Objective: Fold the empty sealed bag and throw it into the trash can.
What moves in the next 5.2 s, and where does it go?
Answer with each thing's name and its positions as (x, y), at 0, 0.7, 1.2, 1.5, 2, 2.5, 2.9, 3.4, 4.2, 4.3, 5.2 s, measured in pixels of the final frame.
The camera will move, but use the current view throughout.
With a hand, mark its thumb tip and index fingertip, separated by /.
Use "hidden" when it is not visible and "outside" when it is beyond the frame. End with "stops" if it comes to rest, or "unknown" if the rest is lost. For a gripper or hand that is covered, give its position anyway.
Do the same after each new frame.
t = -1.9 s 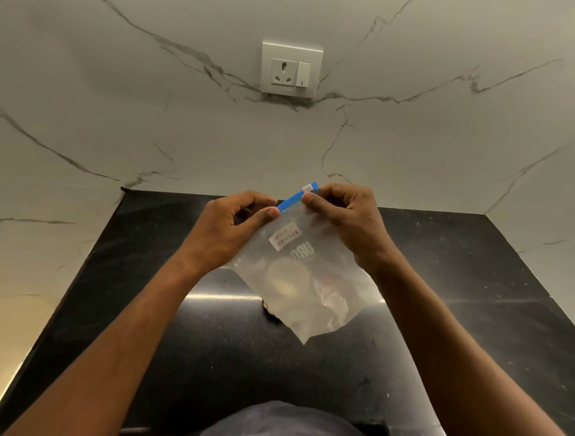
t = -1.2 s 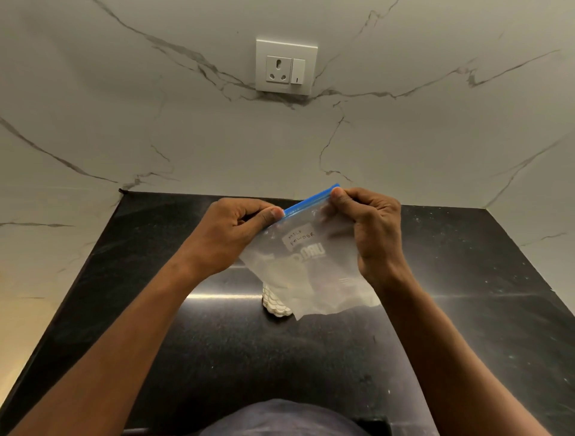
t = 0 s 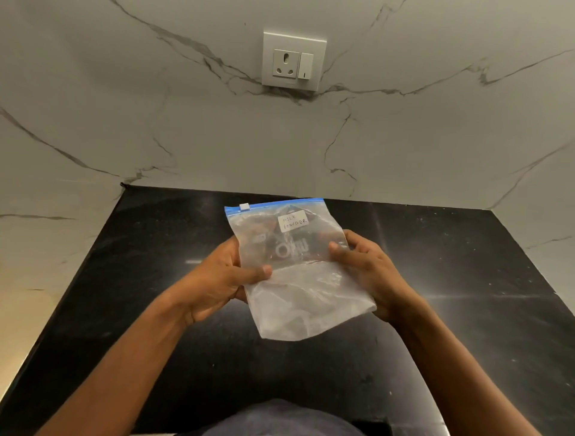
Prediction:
clear zip bag with blue seal: (296, 268) (293, 235) (303, 242) (290, 255) (278, 246) (294, 268) (297, 278) (237, 295) outside outside (62, 434)
left hand: (271, 273)/(272, 236) (265, 230)/(269, 221) (288, 254)/(289, 238) (282, 243)/(295, 229) (267, 239)/(283, 228) (279, 262)/(289, 249) (296, 305)/(293, 259) (228, 282)/(231, 277) outside outside outside
right hand: (330, 247)/(323, 236) (348, 248)/(328, 241) (306, 237)/(315, 225) (288, 256)/(302, 219) (280, 266)/(287, 219) (300, 263)/(292, 246) (309, 276)/(300, 274) (249, 281)/(244, 279) outside outside (85, 429)/(87, 416)

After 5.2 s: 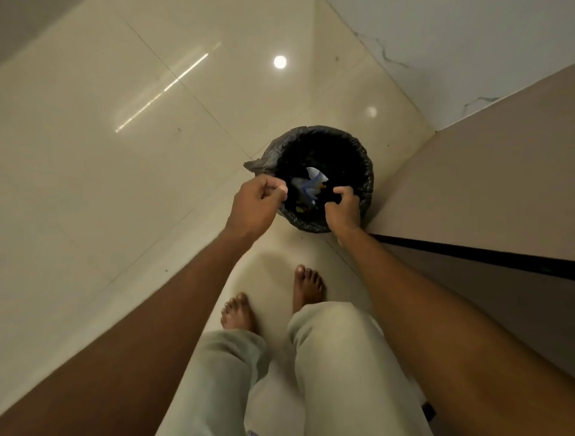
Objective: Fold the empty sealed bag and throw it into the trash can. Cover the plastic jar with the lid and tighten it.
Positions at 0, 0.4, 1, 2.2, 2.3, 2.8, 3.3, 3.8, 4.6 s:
left hand: (281, 192)/(285, 193) (312, 309)/(291, 271) unknown
right hand: (332, 207)/(334, 192) (448, 233)/(427, 208) unknown

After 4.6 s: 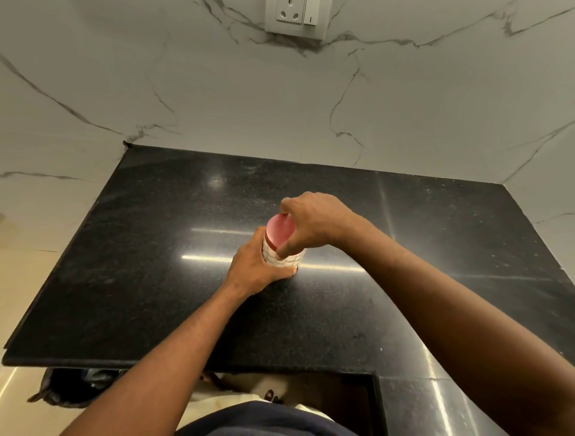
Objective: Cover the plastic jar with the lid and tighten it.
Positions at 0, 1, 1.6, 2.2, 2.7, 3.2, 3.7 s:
right hand: (274, 251)/(285, 216) (267, 213)/(306, 222) (280, 228)/(277, 219) (287, 240)/(271, 220) (279, 228)/(283, 223) (256, 230)/(300, 236) (280, 258)/(272, 216)

